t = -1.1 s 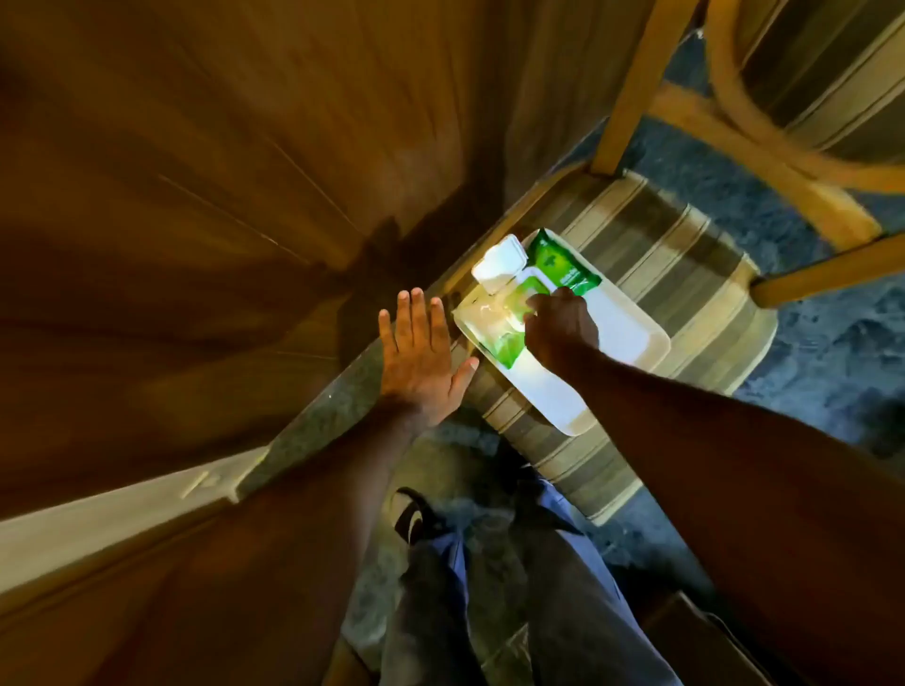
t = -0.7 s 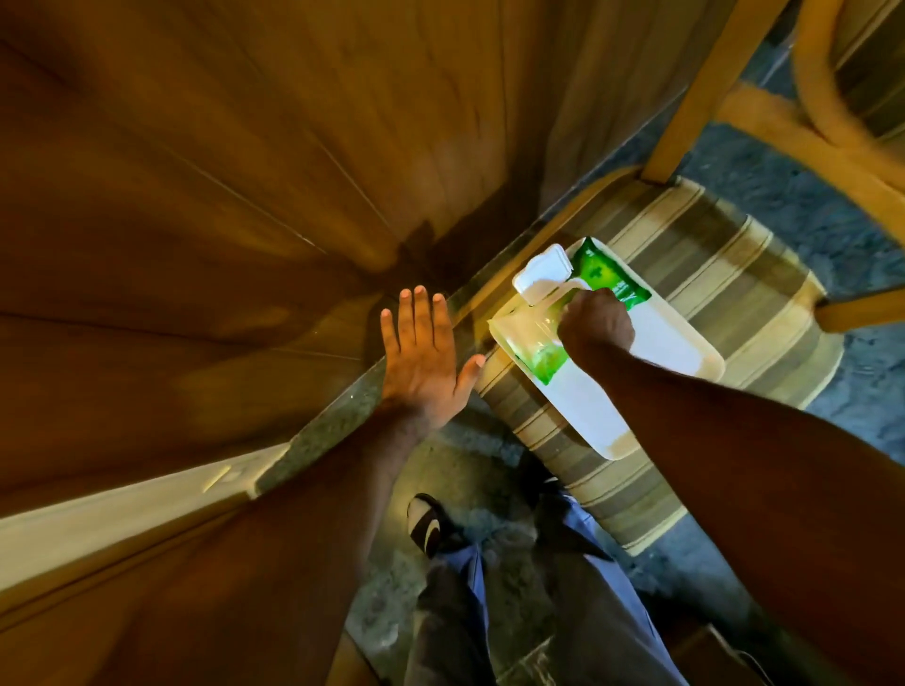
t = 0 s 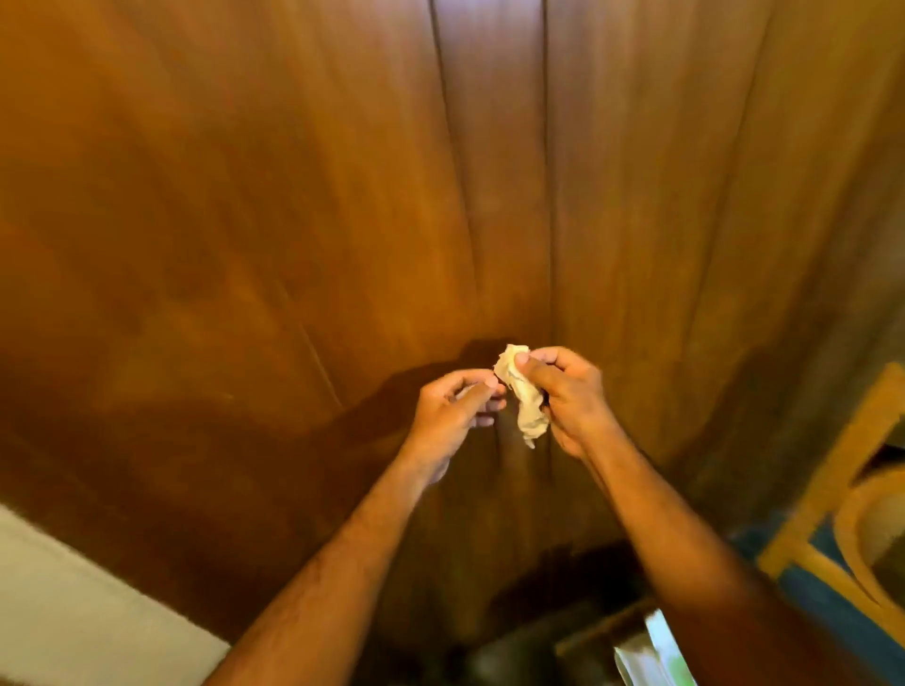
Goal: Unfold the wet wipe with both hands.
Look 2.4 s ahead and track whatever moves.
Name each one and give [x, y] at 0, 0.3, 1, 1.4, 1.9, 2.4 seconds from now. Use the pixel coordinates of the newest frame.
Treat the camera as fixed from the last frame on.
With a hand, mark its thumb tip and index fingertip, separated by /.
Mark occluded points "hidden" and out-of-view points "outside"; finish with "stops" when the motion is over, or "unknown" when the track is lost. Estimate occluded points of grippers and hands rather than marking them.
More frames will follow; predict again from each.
white wet wipe: [525, 395] [345, 296] [235, 275] [163, 309] [127, 321] [152, 316]
left hand: [481, 375]/[488, 370] [325, 265]/[334, 251] [127, 201]/[124, 182] [119, 201]/[71, 177] [30, 199]/outside outside
right hand: [504, 355]/[509, 355] [319, 267]/[346, 252] [237, 207]/[243, 213] [192, 234]/[178, 237] [89, 212]/[186, 209] [232, 238]/[217, 223]

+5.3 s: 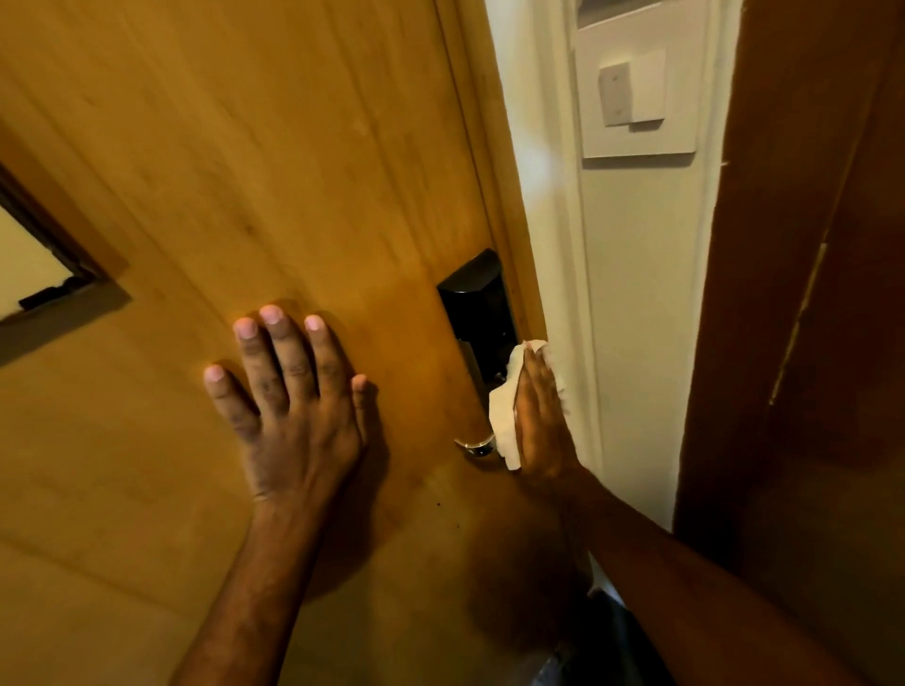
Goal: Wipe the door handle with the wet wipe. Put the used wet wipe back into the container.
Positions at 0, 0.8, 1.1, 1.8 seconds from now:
white wet wipe: [509, 406] [502, 414] [546, 381] outside
left hand: [347, 367]/[289, 312] [359, 371]/[304, 319] [358, 372]/[303, 319] outside/[859, 526]
right hand: [500, 403]/[517, 367] [471, 461]/[449, 441] [574, 393]/[563, 371] outside

